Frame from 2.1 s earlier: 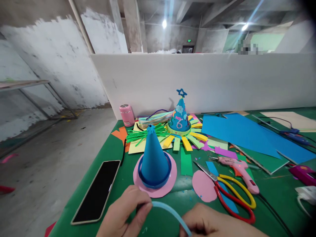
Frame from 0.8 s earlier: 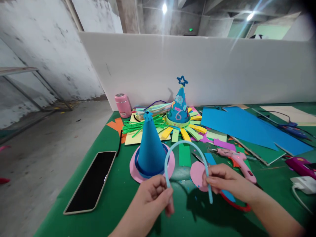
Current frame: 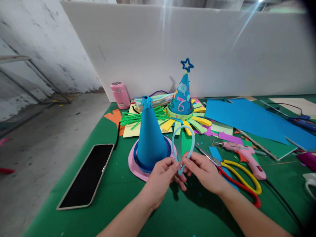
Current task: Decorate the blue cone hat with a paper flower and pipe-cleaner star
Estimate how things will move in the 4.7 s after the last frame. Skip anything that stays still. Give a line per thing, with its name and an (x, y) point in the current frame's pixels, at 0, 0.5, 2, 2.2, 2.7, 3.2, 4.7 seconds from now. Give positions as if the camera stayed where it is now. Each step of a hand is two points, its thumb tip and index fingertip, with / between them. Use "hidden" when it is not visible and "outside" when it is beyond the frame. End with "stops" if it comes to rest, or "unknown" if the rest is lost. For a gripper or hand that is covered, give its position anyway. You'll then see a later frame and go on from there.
light blue pipe cleaner: (184, 126) (182, 128) (189, 127) (188, 128) (193, 127) (189, 124) (150, 149)
left hand: (182, 162)/(183, 170) (185, 167)/(184, 176) (186, 172)/(186, 182) (185, 173)/(185, 181) (189, 176)/(185, 181) (186, 170)/(183, 178) (190, 175)/(184, 192)
right hand: (184, 160)/(183, 166) (183, 162)/(175, 159) (183, 165)/(183, 166) (183, 167)/(181, 166) (184, 165)/(184, 165) (184, 160)/(182, 158) (182, 186)/(184, 195)

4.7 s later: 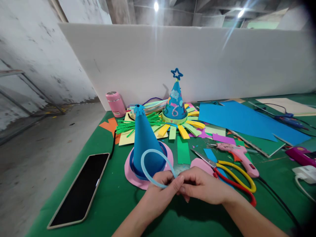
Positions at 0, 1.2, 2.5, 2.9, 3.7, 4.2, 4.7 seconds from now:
light blue pipe cleaner: (145, 155) (124, 162) (127, 184) (120, 165) (132, 155) (126, 159) (137, 198)
left hand: (184, 178)/(180, 196) (170, 168)/(165, 186) (170, 174)/(173, 187) (168, 169)/(166, 189) (172, 167)/(167, 183) (172, 169)/(168, 188) (175, 177)/(178, 190)
right hand: (178, 190)/(179, 199) (179, 183)/(176, 183) (174, 189)/(172, 187) (175, 184)/(174, 186) (179, 182)/(171, 180) (178, 183)/(173, 179) (174, 175)/(180, 185)

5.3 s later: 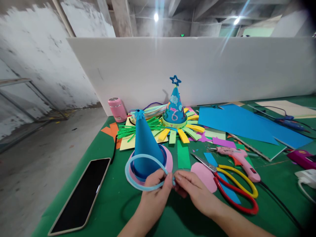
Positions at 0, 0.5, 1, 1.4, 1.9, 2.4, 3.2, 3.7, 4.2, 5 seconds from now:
light blue pipe cleaner: (128, 165) (130, 159) (125, 178) (124, 162) (133, 159) (145, 209) (133, 158) (163, 213) (130, 160) (135, 155)
left hand: (171, 174)/(169, 189) (171, 173)/(166, 190) (173, 179)/(172, 193) (171, 174)/(167, 190) (175, 176)/(170, 193) (178, 186)/(181, 197) (173, 176)/(168, 192) (174, 186)/(175, 196) (171, 173)/(169, 188) (174, 178)/(170, 192)
right hand: (176, 174)/(179, 192) (178, 187)/(175, 183) (178, 178)/(180, 187) (177, 176)/(177, 187) (178, 188)/(178, 188) (174, 177)/(182, 188) (177, 185)/(178, 189) (175, 185)/(181, 190) (176, 186)/(173, 181) (175, 183)/(178, 189)

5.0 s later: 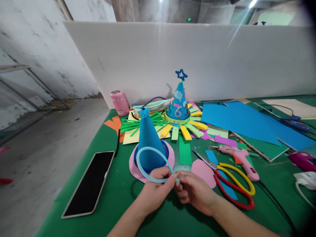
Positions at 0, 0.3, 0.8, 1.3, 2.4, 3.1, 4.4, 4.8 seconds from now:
light blue pipe cleaner: (140, 152) (139, 152) (143, 156) (178, 131) (180, 131) (188, 134) (183, 129) (173, 128)
left hand: (177, 176)/(173, 189) (175, 172)/(169, 186) (177, 182)/(172, 196) (182, 177)/(182, 180) (181, 177)/(179, 185) (174, 174)/(176, 184) (179, 172)/(180, 177) (180, 174)/(180, 181)
right hand: (178, 180)/(181, 186) (178, 186)/(174, 183) (177, 186)/(180, 197) (181, 176)/(182, 184) (174, 168)/(173, 168) (174, 165)/(179, 172) (180, 166)/(181, 175) (177, 171)/(180, 186)

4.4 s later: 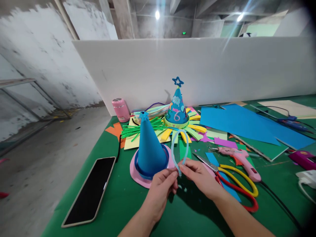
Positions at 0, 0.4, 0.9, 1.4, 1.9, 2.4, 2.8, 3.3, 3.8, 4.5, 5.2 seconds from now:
light blue pipe cleaner: (181, 130) (171, 130) (183, 133) (179, 144) (171, 156) (167, 162) (165, 166) (167, 162) (173, 154) (170, 158) (166, 161)
left hand: (179, 172)/(180, 177) (179, 174)/(180, 181) (183, 178)/(184, 190) (187, 187)/(186, 178) (165, 158)/(168, 168) (163, 161)/(163, 173) (162, 161)/(159, 174) (161, 161)/(164, 169) (171, 167)/(174, 166) (169, 164)/(173, 169) (165, 162)/(168, 167)
right hand: (180, 166)/(181, 175) (177, 171)/(180, 186) (180, 166)/(178, 169) (184, 143)/(183, 149) (175, 156)/(172, 157) (173, 165)/(166, 163) (172, 167)/(165, 166) (174, 164)/(168, 163) (179, 157)/(172, 152) (178, 159)/(170, 155) (174, 163)/(167, 161)

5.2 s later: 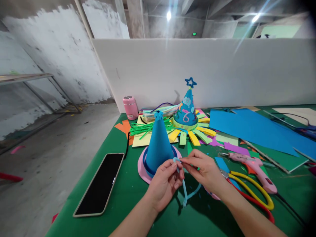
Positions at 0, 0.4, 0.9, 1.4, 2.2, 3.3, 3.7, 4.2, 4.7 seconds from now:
light blue pipe cleaner: (178, 161) (178, 160) (178, 162) (179, 166) (181, 169) (184, 164) (180, 165) (181, 169) (185, 171)
left hand: (177, 162)/(180, 167) (177, 161)/(179, 165) (178, 161)/(184, 169) (179, 162)/(182, 172) (181, 164)/(183, 175) (179, 162)/(184, 167) (179, 162)/(181, 174) (182, 166)/(182, 176) (185, 172)/(184, 185)
right hand: (185, 164)/(178, 161) (186, 165)/(177, 160) (185, 164)/(179, 164) (185, 168)/(180, 171) (188, 169)/(185, 172) (188, 160)/(186, 160) (184, 165)/(182, 166) (185, 167)/(182, 165) (186, 165)/(188, 170)

